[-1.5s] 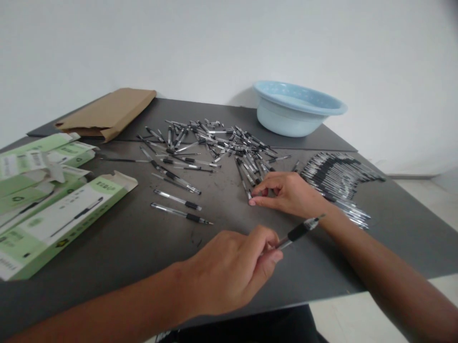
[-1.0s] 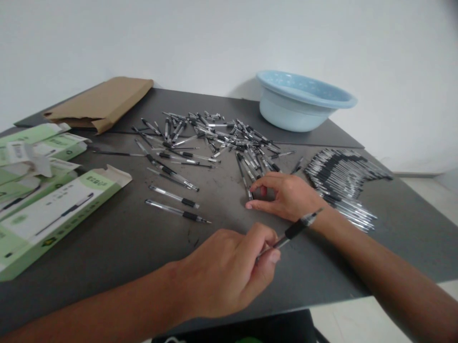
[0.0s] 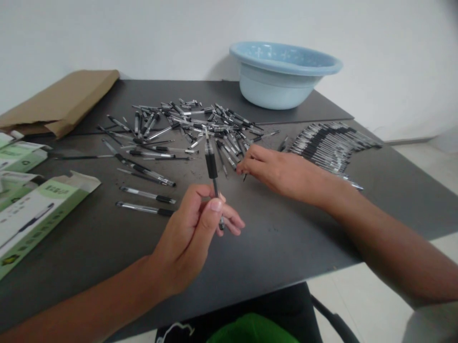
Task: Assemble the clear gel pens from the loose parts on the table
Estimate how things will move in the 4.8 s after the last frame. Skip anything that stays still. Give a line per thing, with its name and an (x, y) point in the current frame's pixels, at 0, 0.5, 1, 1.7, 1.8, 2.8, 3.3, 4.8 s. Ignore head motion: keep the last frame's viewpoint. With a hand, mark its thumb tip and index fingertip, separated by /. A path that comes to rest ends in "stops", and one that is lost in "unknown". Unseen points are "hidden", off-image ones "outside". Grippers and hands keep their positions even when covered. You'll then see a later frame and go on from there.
clear gel pen with black grip: (215, 186) (217, 186) (214, 184) (206, 187) (210, 190) (244, 209) (245, 208) (255, 213)
clear pen cap with black clip: (245, 175) (239, 181) (236, 174) (236, 178) (240, 174) (238, 177) stops
left hand: (219, 201)/(224, 205) (216, 200)/(225, 202) (215, 199)/(223, 200) (205, 204)/(216, 200) (207, 205)/(218, 201) (236, 220)/(242, 221) (234, 224)/(245, 217) (242, 234)/(250, 220)
right hand: (252, 170)/(240, 171) (247, 178)/(234, 177) (246, 171)/(228, 171) (244, 181)/(237, 176) (249, 176)/(243, 174) (246, 168)/(250, 168) (220, 142)/(219, 137) (205, 137)/(206, 132)

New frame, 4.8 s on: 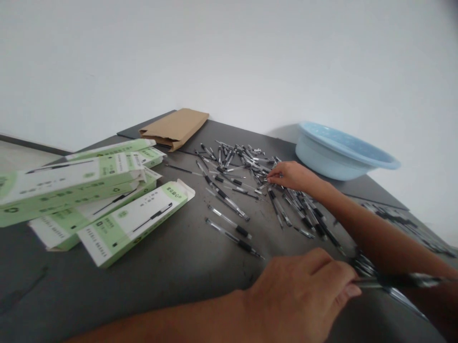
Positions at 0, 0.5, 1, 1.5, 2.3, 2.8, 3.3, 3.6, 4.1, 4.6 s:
clear gel pen with black grip: (372, 282) (372, 280) (366, 277) (350, 270) (345, 278) (342, 278) (341, 274) stops
silver cone pen tip: hidden hidden (266, 172) (359, 220) (422, 246) (421, 250) (399, 248) (400, 251) (412, 256) (357, 243)
left hand: (365, 299)/(356, 287) (358, 292)/(356, 285) (354, 291)/(355, 284) (344, 283)/(345, 287) (339, 284)/(349, 290) (335, 285)/(347, 292) (334, 280)/(344, 289) (334, 281)/(342, 288) (334, 279)/(340, 285) (338, 282)/(341, 285)
right hand: (270, 181)/(269, 176) (269, 180)/(268, 176) (266, 175)/(268, 174) (352, 211)/(341, 217) (420, 245)/(419, 237) (418, 255)/(418, 242) (396, 249)/(390, 243) (390, 248)/(392, 249) (400, 258)/(405, 257) outside/(399, 233)

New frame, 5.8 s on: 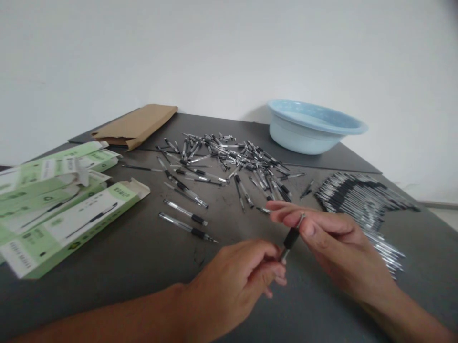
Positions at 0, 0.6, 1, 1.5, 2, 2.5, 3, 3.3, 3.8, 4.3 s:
clear gel pen with black grip: (285, 253) (283, 250) (281, 247) (279, 249) (280, 250) (282, 248) (284, 249) (279, 243) (282, 249) (284, 261)
silver cone pen tip: (301, 220) (299, 217) (295, 214) (292, 215) (288, 216) (297, 214) (296, 212) (296, 213) (303, 220) (311, 228)
left hand: (280, 267)/(283, 280) (279, 261)/(283, 275) (278, 258)/(283, 270) (277, 261)/(283, 269) (280, 263)/(284, 278) (282, 265)/(285, 279) (284, 265)/(288, 285) (276, 256)/(281, 267) (282, 264)/(285, 272) (282, 288)/(288, 271)
right hand: (302, 228)/(288, 222) (297, 221)/(281, 217) (293, 220)/(282, 214) (294, 223)/(281, 217) (292, 223)/(279, 215) (295, 220)/(284, 213) (295, 215)/(278, 211) (293, 219)/(285, 213) (331, 198)/(297, 180) (251, 176)/(252, 172)

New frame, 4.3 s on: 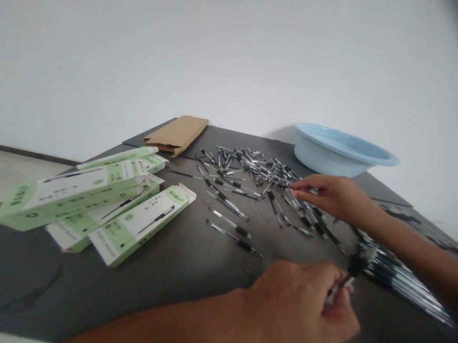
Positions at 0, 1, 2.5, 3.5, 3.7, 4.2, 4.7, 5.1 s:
clear gel pen with black grip: (343, 283) (352, 283) (336, 258) (338, 259) (339, 258) (351, 254) (345, 266) (394, 275)
silver cone pen tip: (371, 252) hidden (359, 254) hidden hidden hidden hidden hidden
clear pen cap with black clip: hidden (263, 179) (411, 255) (387, 258) (382, 257) (374, 254) (378, 266) (387, 245)
left hand: (347, 310)/(347, 294) (368, 331)/(353, 302) (319, 261)/(329, 273) (321, 266)/(327, 270) (324, 264)/(326, 268) (321, 259)/(320, 269) (332, 266)/(325, 281) (346, 279)/(331, 281)
right hand: (295, 194)/(291, 189) (259, 181)/(260, 182) (404, 264)/(397, 251) (396, 273)/(377, 258) (392, 272)/(373, 257) (382, 268)/(364, 251) (391, 298)/(371, 233) (400, 273)/(392, 261)

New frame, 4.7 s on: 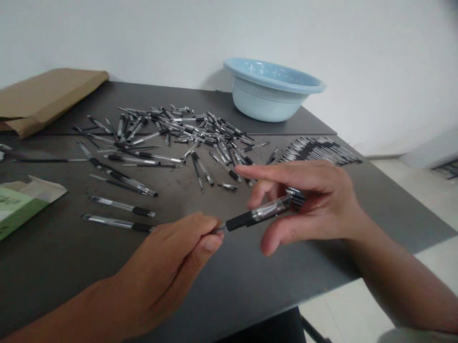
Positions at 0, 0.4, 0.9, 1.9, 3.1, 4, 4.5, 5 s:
clear gel pen with black grip: (223, 228) (243, 235) (348, 238) (312, 218) (279, 232) hidden hidden hidden
clear pen cap with black clip: (270, 210) (269, 188) (303, 225) (282, 211) hidden hidden hidden hidden
clear pen barrel with black grip: (203, 170) (203, 170) (203, 170) (203, 170) (190, 174) (126, 238) hidden hidden
black ink refill: (198, 174) (198, 174) (198, 174) (198, 174) (198, 174) (198, 174) (198, 174) (156, 174)
left hand: (216, 230)/(221, 244) (223, 243)/(227, 241) (220, 247)/(231, 237) (228, 253)/(234, 246) (242, 289)/(228, 283) (193, 198)/(198, 189) (192, 208)/(205, 211) (202, 223)/(215, 225)
right hand: (258, 251)/(238, 181) (258, 225)/(252, 212) (325, 241)/(314, 228) (322, 226)/(315, 220) (199, 169)/(206, 166) (196, 216)/(201, 211) (192, 175)/(212, 177) (197, 184)/(206, 180)

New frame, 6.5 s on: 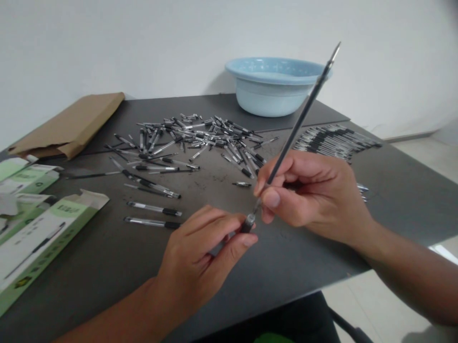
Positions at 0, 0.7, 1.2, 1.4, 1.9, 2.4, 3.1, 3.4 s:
clear pen barrel with black grip: (233, 238) (233, 237) (226, 245) (231, 239) (223, 231) (224, 221) (212, 217) (214, 223)
black ink refill: (297, 127) (258, 176) (223, 245) (224, 241) (209, 232) (209, 219) (195, 214) (203, 218)
silver cone pen tip: hidden hidden hidden hidden hidden hidden (198, 137) (211, 143)
left hand: (249, 233)/(250, 231) (248, 230)/(249, 230) (255, 242)/(252, 237) (252, 241)/(249, 230) (243, 234)/(243, 224) (241, 224)/(238, 215) (228, 216)/(230, 212) (227, 214)/(232, 212)
right hand: (251, 194)/(263, 200) (251, 212)/(236, 191) (268, 148)/(262, 145) (263, 150)/(262, 147) (200, 145)/(200, 146) (206, 148)/(208, 143) (197, 140)/(202, 138) (208, 145)/(214, 147)

